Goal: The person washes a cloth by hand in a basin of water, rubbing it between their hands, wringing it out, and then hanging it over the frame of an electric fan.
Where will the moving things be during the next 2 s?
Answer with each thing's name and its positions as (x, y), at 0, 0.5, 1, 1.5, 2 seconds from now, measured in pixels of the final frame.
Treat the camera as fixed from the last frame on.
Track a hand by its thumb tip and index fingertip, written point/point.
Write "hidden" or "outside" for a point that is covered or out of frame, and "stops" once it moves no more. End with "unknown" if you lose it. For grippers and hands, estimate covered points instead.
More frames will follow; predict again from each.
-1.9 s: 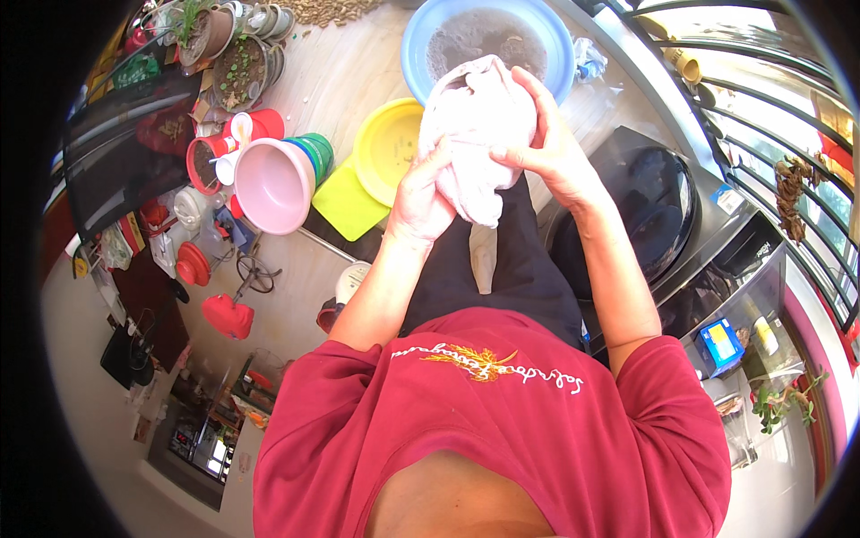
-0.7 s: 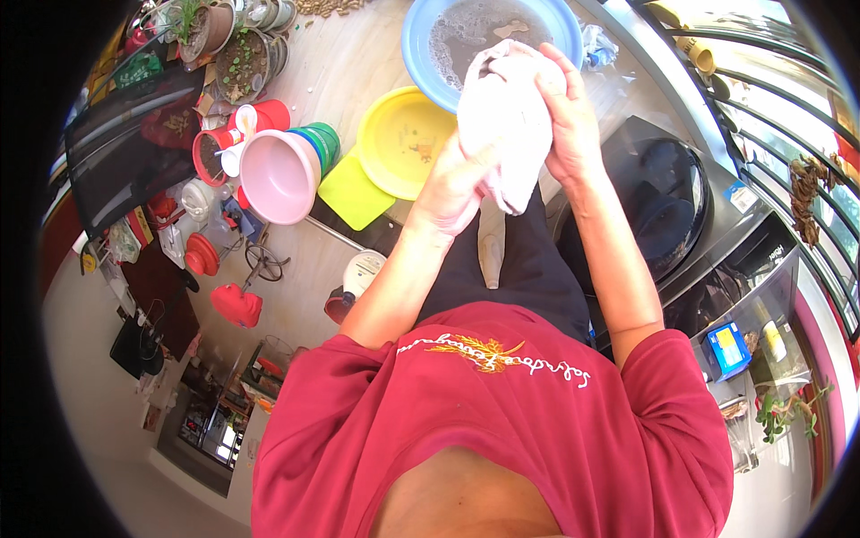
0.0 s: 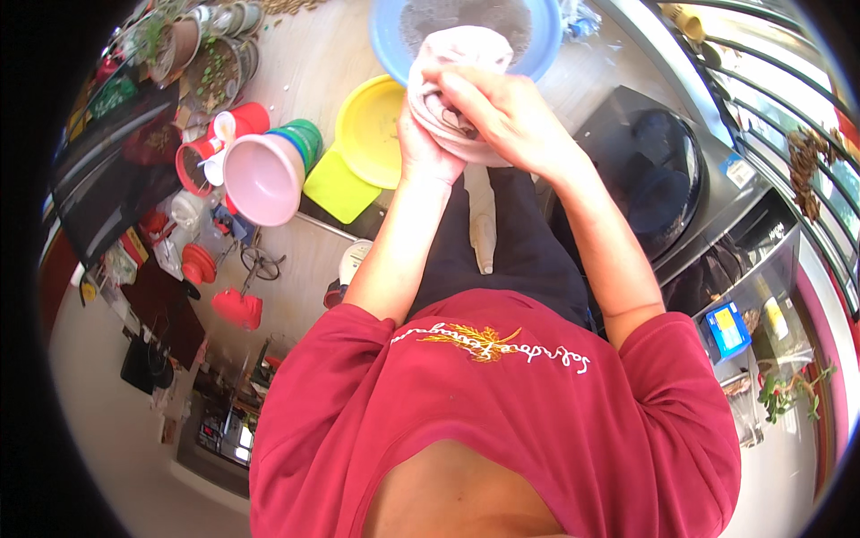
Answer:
pale pink cloth: (457, 83) (504, 58) (517, 45) (610, 59) (646, 36)
left hand: (407, 79)/(447, 60) (482, 38)/(492, 40) (494, 17)/(506, 17) (558, 64)/(553, 40) (574, 32)/(577, 26)
right hand: (450, 91)/(434, 77) (565, 29)/(542, 22) (574, 52)/(537, 42) (636, 62)/(627, 47) (648, 33)/(658, 39)

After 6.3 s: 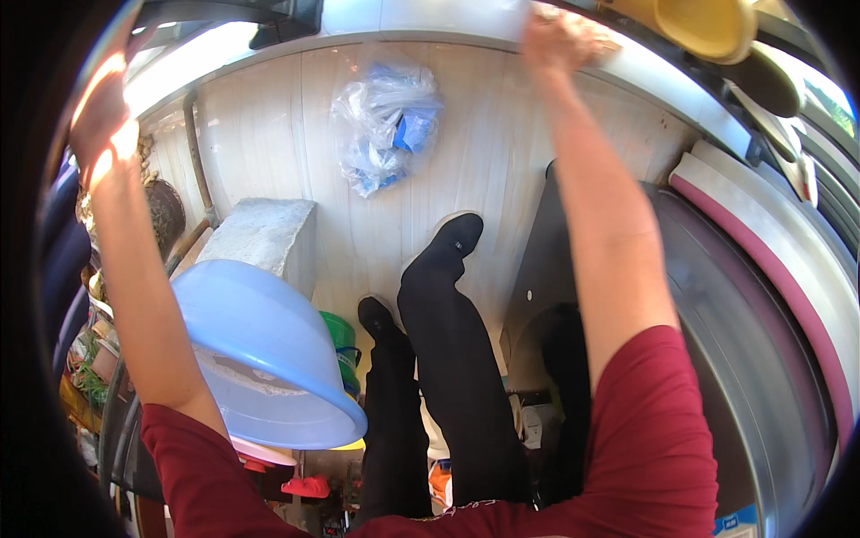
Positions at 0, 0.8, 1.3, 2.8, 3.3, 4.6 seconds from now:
pale pink cloth: (580, 36) (605, 96) (484, 57) (246, 328) (272, 325) (234, 354)
left hand: (120, 65)/(132, 49) (395, 469)/(387, 464) (467, 458)/(472, 453) (238, 409)/(217, 388) (261, 352)/(268, 333) (220, 394)/(235, 360)
right hand: (572, 19)/(592, 20) (615, 69)/(632, 63) (469, 54)/(480, 30) (280, 357)/(287, 310) (289, 311)/(240, 305) (238, 330)/(233, 323)

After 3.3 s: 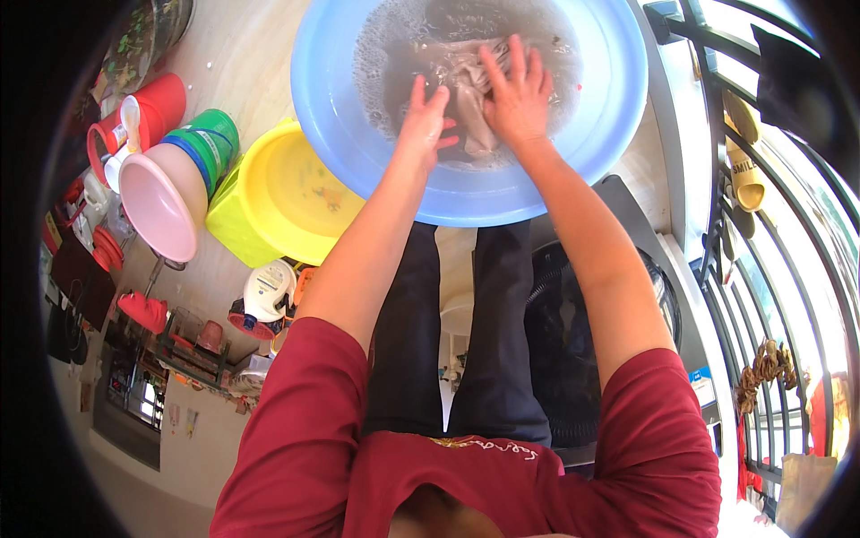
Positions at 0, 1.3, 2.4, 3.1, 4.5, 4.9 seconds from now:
pale pink cloth: (470, 83) (426, 60) (432, 53) (408, 99) (430, 85) (432, 44)
left hand: (448, 87)/(419, 81) (372, 66)/(381, 64) (394, 52)/(388, 47) (403, 71)/(422, 59) (388, 40)/(410, 49) (398, 40)/(402, 53)
right hand: (493, 92)/(491, 48) (466, 54)/(466, 45) (469, 54)/(483, 25) (377, 168)/(379, 137) (442, 77)/(448, 59) (465, 69)/(454, 46)

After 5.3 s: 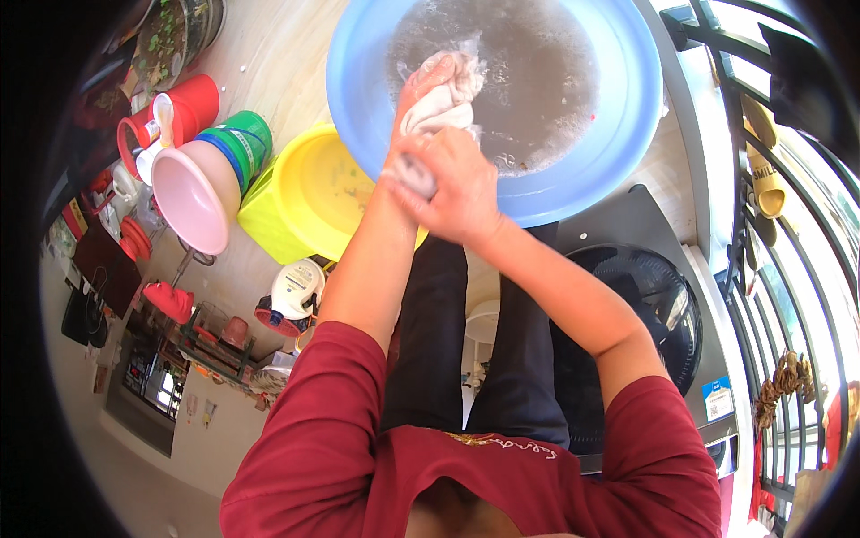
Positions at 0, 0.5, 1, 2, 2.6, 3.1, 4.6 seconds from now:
pale pink cloth: (438, 105) (480, 49) (461, 110) (517, 141) (546, 158) (543, 149) (519, 120)
left hand: (449, 57)/(462, 62) (403, 43)/(405, 45) (466, 55)/(481, 56) (542, 170)/(534, 124) (519, 158)/(571, 145) (570, 204)/(565, 167) (559, 179)/(541, 131)
right hand: (412, 172)/(413, 143) (526, 58)/(536, 43) (464, 187)/(439, 169) (502, 103)/(518, 94) (613, 77)/(528, 65) (509, 66)/(515, 103) (483, 113)/(511, 116)

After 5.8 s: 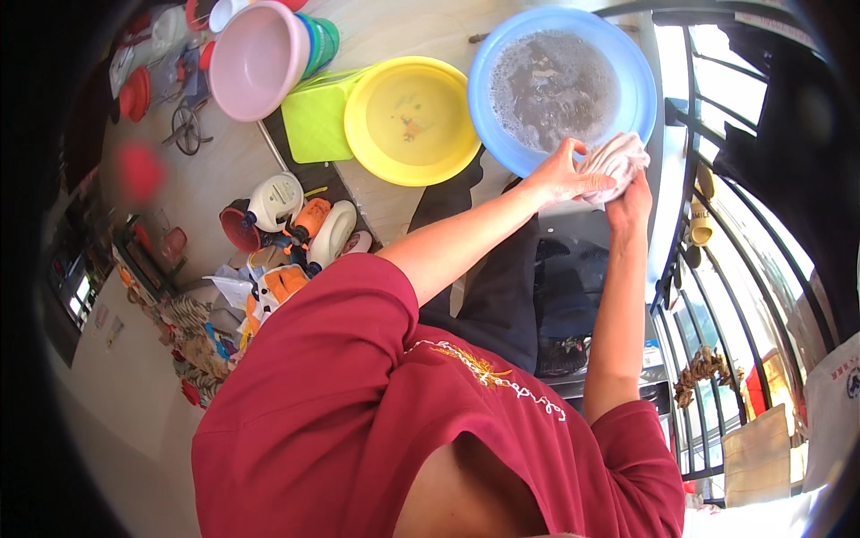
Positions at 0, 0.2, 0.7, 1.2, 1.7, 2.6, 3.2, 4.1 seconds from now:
pale pink cloth: (614, 165) (628, 168) (668, 280) (789, 353) (768, 356) (639, 278) (403, 504) (212, 401)
left hand: (610, 186)/(582, 155) (598, 158)/(577, 128) (706, 200)/(717, 218) (776, 450)/(772, 436) (719, 429)/(724, 382) (673, 222)/(642, 150) (296, 465)/(238, 467) (183, 389)/(179, 379)
right hand: (634, 159)/(621, 145) (663, 166)/(652, 160) (641, 327)/(665, 294) (787, 346)/(775, 292) (797, 367)/(789, 276) (751, 325)/(780, 256) outside/(495, 512) (163, 430)/(167, 424)

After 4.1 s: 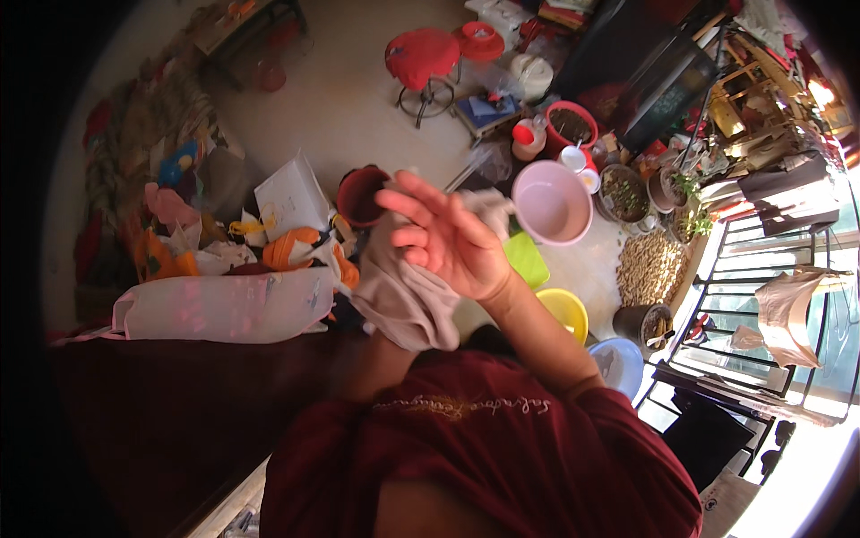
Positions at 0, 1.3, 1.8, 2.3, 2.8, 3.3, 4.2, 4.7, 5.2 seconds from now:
pale pink cloth: (407, 285) (377, 8) outside outside outside outside outside outside outside
left hand: (414, 222)/(425, 215) outside outside outside outside outside outside outside outside
right hand: (456, 195)/(395, 181) (354, 20)/(345, 20) outside outside outside outside outside outside outside

